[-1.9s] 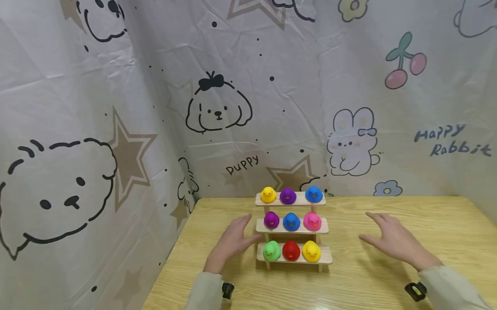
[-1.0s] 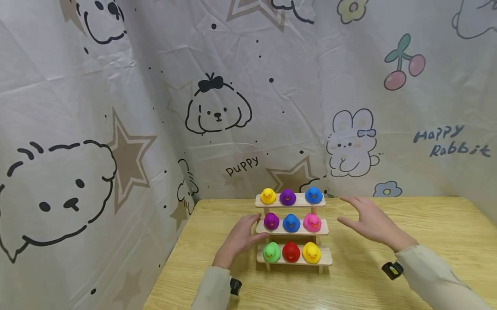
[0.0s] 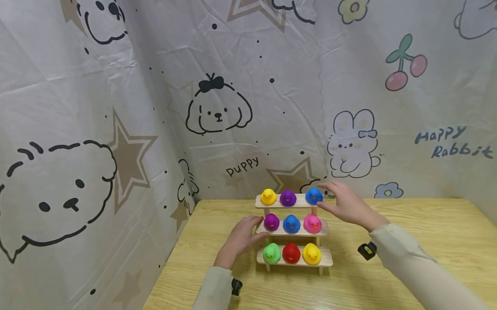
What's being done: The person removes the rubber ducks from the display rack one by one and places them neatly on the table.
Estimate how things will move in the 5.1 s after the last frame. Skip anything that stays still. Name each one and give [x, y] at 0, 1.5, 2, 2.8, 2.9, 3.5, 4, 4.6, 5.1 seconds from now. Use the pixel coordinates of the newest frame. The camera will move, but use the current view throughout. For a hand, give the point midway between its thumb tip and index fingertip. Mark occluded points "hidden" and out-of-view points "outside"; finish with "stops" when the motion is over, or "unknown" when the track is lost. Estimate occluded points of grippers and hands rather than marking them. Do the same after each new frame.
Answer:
blue rubber duck: [314, 196] [319, 194] [329, 195] [348, 207] [349, 210] [350, 223] [350, 226] stops
right hand: [315, 194] [314, 193] [324, 195] [343, 207] [344, 209] [345, 221] [345, 225] stops

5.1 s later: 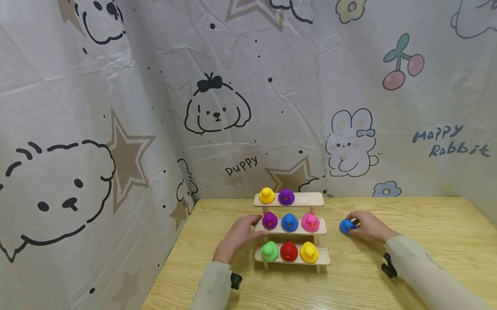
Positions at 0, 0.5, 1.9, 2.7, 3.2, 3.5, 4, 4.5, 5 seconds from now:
right hand: [343, 226] [340, 225] [339, 220] [312, 219] stops

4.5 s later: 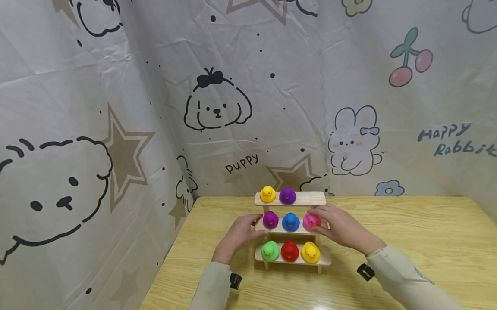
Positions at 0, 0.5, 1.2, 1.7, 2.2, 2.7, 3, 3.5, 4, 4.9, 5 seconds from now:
pink rubber duck: [312, 222] [313, 221] [318, 219] [330, 218] [344, 216] [355, 217] [359, 218] [365, 220] [367, 223] [368, 227] [368, 227]
right hand: [308, 221] [310, 219] [315, 218] [326, 217] [341, 216] [349, 217] [355, 217] [360, 219] [361, 222] stops

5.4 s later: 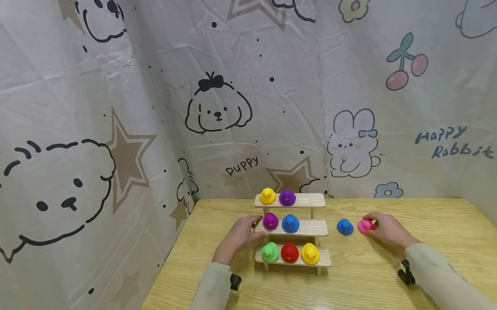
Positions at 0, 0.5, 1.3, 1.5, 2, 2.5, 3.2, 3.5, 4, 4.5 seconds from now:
right hand: [359, 224] [361, 225] [360, 225] [357, 228] [341, 242] [322, 250] [309, 250] [306, 251] stops

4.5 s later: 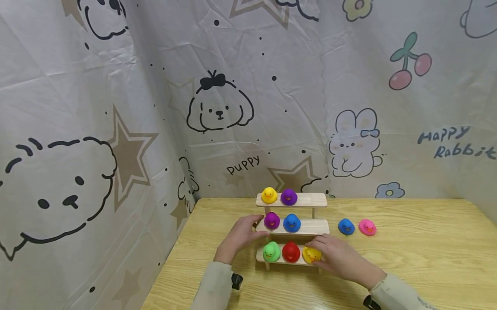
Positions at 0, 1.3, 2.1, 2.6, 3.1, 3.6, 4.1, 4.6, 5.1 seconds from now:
yellow rubber duck: [312, 254] [334, 251] [356, 244] [365, 237] [375, 233] [383, 229] [390, 229] [393, 229] [394, 228]
right hand: [307, 254] [328, 250] [350, 243] [360, 237] [369, 231] [377, 228] [384, 228] [386, 227] [389, 226]

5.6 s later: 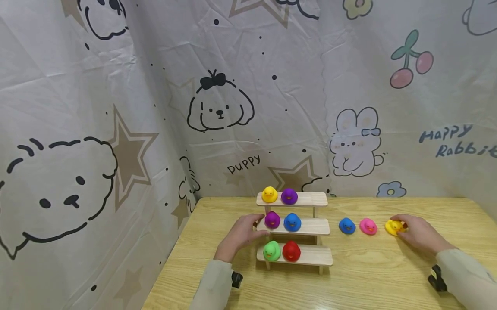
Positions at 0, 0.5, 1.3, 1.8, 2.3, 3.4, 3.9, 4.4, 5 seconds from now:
right hand: [389, 226] [389, 225] [386, 224] [371, 219] [355, 216] [321, 204] [307, 201] [298, 198] [291, 195]

